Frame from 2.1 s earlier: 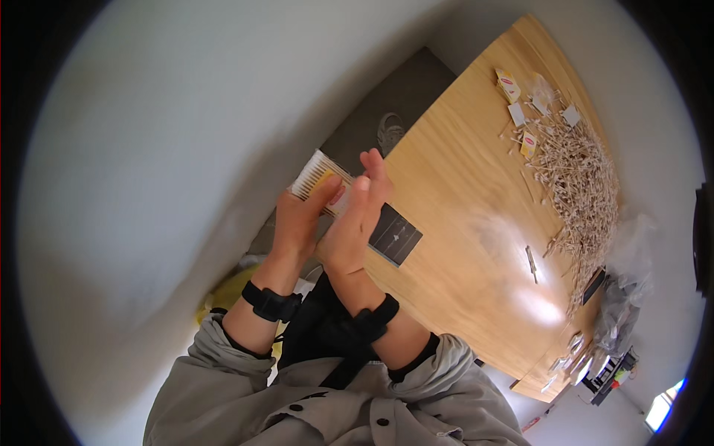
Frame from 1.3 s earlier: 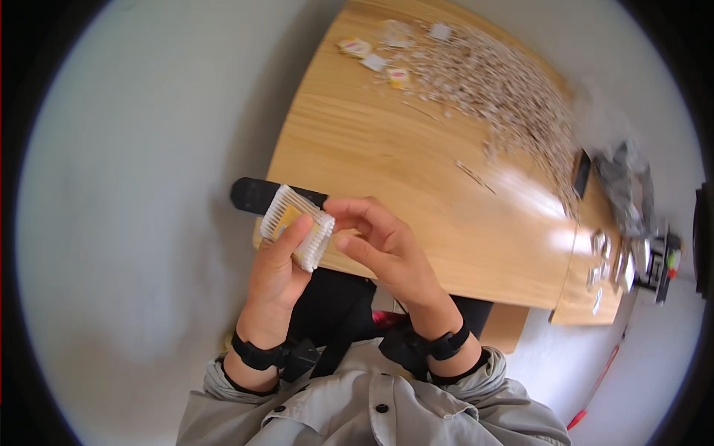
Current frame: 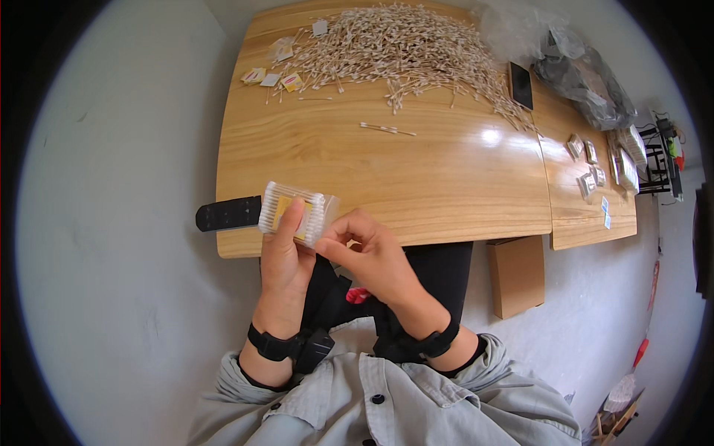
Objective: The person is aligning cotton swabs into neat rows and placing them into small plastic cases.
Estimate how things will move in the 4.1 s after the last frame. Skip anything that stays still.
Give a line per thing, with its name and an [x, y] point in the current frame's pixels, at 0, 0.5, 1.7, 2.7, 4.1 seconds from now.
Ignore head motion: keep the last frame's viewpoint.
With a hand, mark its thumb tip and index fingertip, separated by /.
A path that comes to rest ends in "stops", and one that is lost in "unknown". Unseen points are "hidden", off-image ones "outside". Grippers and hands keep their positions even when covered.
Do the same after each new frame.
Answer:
filled cotton swab packet with yellow label: [297, 214] [329, 206] [364, 214] [360, 218] [372, 220]
left hand: [294, 202]/[302, 197] [312, 216]/[317, 198] [345, 216]/[347, 212] [353, 207]/[353, 213] [357, 224]/[354, 220]
right hand: [318, 247]/[326, 244] [357, 206]/[361, 199] [384, 214]/[386, 208] [371, 205]/[361, 212] [367, 225]/[370, 218]

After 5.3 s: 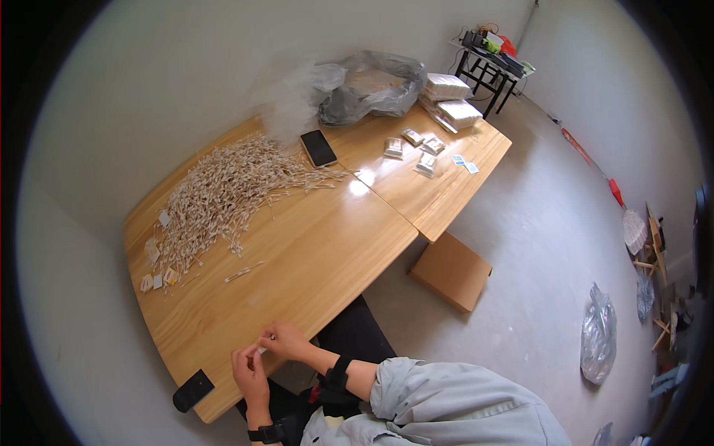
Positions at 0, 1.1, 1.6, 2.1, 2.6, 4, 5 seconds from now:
filled cotton swab packet with yellow label: [259, 351] hidden hidden hidden hidden hidden [356, 224]
left hand: [253, 352]/[250, 349] [250, 356]/[240, 353] [247, 355]/[237, 349] [244, 352]/[228, 340] [245, 336]/[237, 326] [260, 316]/[264, 316] [225, 359]/[237, 364]
right hand: [259, 341]/[263, 339] [252, 354]/[250, 351] [242, 355]/[240, 354] [239, 358]/[241, 355] [236, 361]/[237, 356] [221, 357]/[226, 355] [356, 225]/[356, 231]

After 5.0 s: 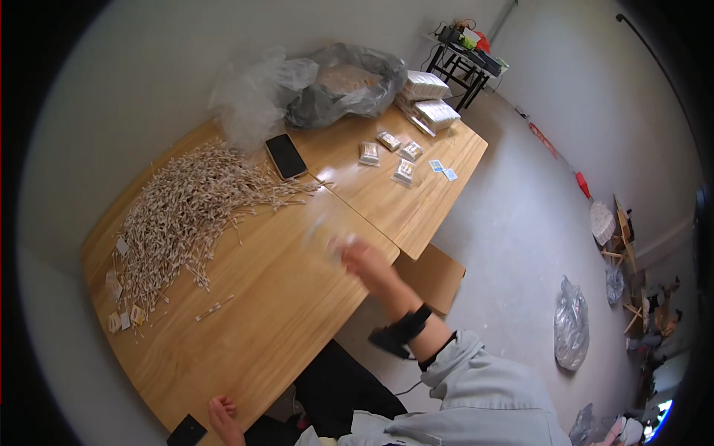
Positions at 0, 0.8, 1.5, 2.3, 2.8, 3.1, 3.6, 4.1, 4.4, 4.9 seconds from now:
filled cotton swab packet with yellow label: [328, 239] [371, 127] stops
small empty clear plastic bag: [113, 282] [113, 282] [113, 282] [113, 282] [113, 282] [113, 282] [113, 282] [101, 282] [107, 309] [135, 327]
left hand: [210, 399]/[223, 400] [215, 395]/[224, 399] [221, 396]/[230, 399] [226, 397]/[232, 399] [188, 392]/[175, 387] [144, 331]/[127, 321] [140, 283]/[125, 280] [106, 298]/[106, 291] [128, 320]/[111, 312] [172, 359]/[145, 339]
right hand: [335, 251]/[334, 255] [307, 290]/[306, 286] [305, 187]/[320, 175] [210, 307]/[197, 274] [212, 276]/[203, 255] [213, 287]/[204, 266] [214, 292]/[205, 270] [211, 294]/[201, 271] [209, 304]/[201, 283] [214, 360]/[209, 345]

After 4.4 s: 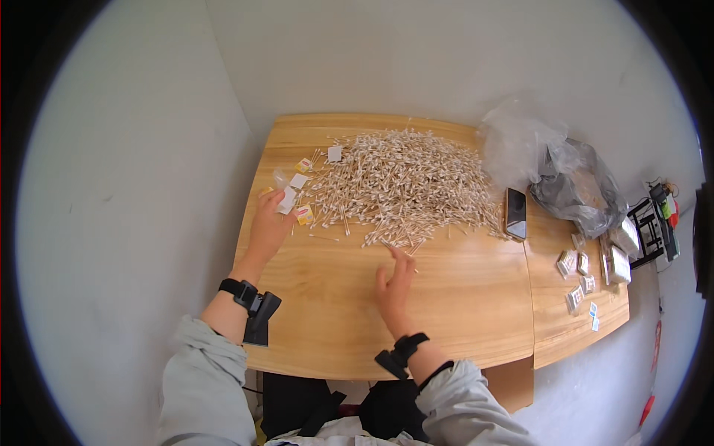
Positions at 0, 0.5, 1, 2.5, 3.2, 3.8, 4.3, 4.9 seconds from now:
small empty clear plastic bag: [281, 185] [305, 227] [309, 347] [296, 349] [284, 366] [287, 370] [208, 340] [224, 328]
left hand: [297, 213]/[284, 191] [316, 281]/[307, 244] [293, 332]/[288, 326] [289, 349]/[292, 352] [296, 369]/[284, 355] [299, 382]/[286, 350] [217, 350]/[202, 328] [225, 342]/[226, 312]
right hand: [383, 270]/[394, 250] [355, 317]/[360, 301] [318, 337]/[310, 337] [318, 337]/[328, 323] [298, 365]/[298, 359] [297, 364]/[296, 359] [312, 351]/[313, 346] [313, 353]/[311, 347]

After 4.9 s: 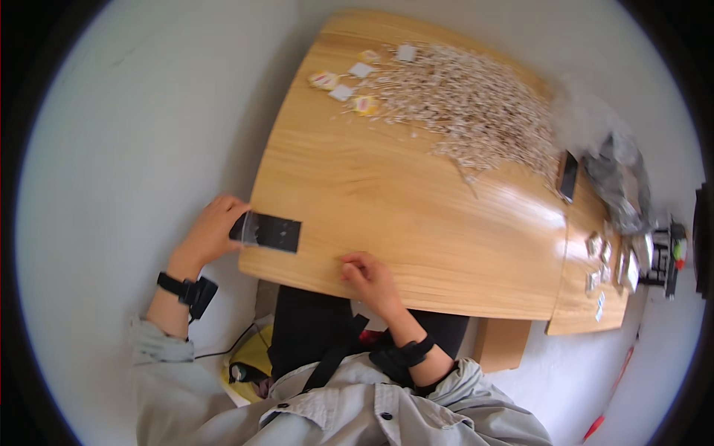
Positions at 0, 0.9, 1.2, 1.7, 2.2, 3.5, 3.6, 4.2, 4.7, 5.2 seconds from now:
small row of cotton swabs: hidden [442, 192] [447, 199] [439, 211] [424, 227] [422, 241] [422, 241] [425, 239] [428, 238] [431, 247]
left hand: [240, 246]/[247, 208] [392, 173]/[389, 137] [434, 214]/[427, 176] [444, 232]/[438, 185] [430, 275]/[440, 228] [425, 291]/[429, 240] [425, 291]/[428, 239] unknown
right hand: [347, 266]/[345, 259] [440, 196]/[445, 189] [452, 210]/[459, 200] [459, 198]/[458, 186] [462, 205]/[466, 203] [435, 221]/[438, 217] [434, 217]/[438, 215] [490, 217]/[500, 207] [472, 230]/[465, 222] [481, 244]/[473, 229]

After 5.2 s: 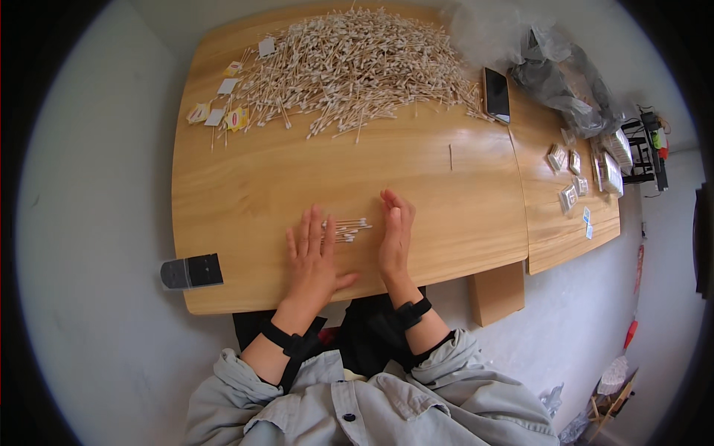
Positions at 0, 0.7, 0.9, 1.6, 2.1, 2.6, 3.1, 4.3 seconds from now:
small row of cotton swabs: [345, 231] [339, 233] [336, 233] [331, 235] [334, 237] stops
loose handful of cotton swabs: hidden hidden hidden hidden hidden [373, 117] [355, 162] [292, 190]
left hand: [355, 276]/[332, 218] [357, 282]/[334, 225] [358, 279]/[328, 222] [342, 275]/[301, 224] [351, 276]/[327, 222] [356, 269]/[330, 228] stops
right hand: [397, 209]/[387, 194] [377, 211]/[365, 196] [351, 235]/[360, 221] [367, 214]/[363, 199] [342, 216]/[340, 201] [362, 122]/[387, 106] [375, 180]/[377, 170] [297, 181]/[291, 173]

